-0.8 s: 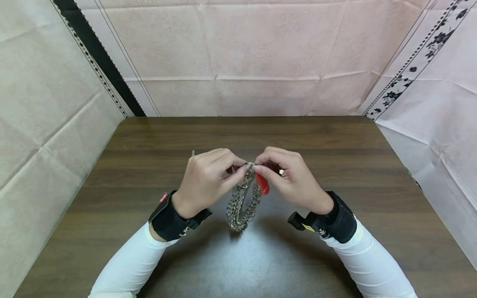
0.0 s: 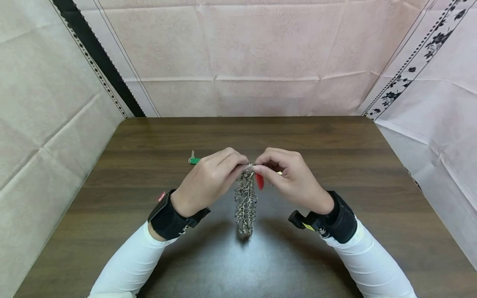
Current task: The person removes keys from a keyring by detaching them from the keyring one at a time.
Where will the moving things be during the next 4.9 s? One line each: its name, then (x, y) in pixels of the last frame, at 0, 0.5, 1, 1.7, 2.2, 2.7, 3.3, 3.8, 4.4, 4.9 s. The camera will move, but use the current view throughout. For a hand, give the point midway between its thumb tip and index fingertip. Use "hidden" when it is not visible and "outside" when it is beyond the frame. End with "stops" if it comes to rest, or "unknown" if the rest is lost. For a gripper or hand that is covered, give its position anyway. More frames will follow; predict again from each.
metal key organizer disc with many small rings: (245, 201) (248, 197) (247, 195) (243, 195) (245, 191) (247, 196) (251, 201) (252, 195) (252, 194) (247, 194)

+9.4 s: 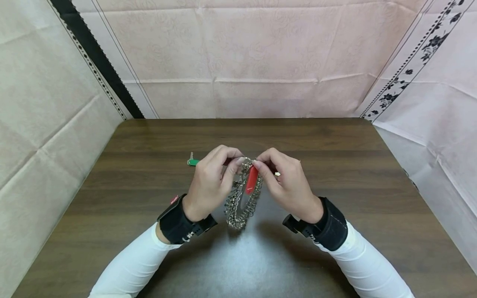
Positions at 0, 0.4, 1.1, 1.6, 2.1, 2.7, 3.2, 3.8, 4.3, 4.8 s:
metal key organizer disc with many small rings: (242, 196) (243, 192) (239, 184) (227, 184) (234, 185) (237, 178) (232, 179) (232, 178) (236, 178) (238, 180)
key with red tag: (252, 179) (256, 180) (273, 165) (267, 165) (269, 163) (272, 161) (277, 164) (275, 169) (277, 176) (277, 176)
left hand: (242, 161) (236, 155) (229, 150) (228, 149) (225, 147) (224, 147) (224, 147) (226, 147) stops
right hand: (253, 166) (254, 166) (267, 155) (265, 155) (267, 154) (271, 154) (274, 156) (277, 161) (287, 170) (265, 165)

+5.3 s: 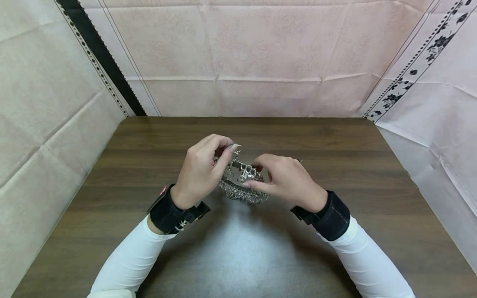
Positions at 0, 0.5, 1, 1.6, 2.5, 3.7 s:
metal key organizer disc with many small rings: (242, 180) (242, 179) (246, 177) (248, 180) (250, 193) hidden
left hand: (233, 148) (234, 148) (241, 158) (246, 172) (250, 203) unknown
right hand: (248, 177) (260, 176) (261, 172) (264, 178) (263, 206) unknown

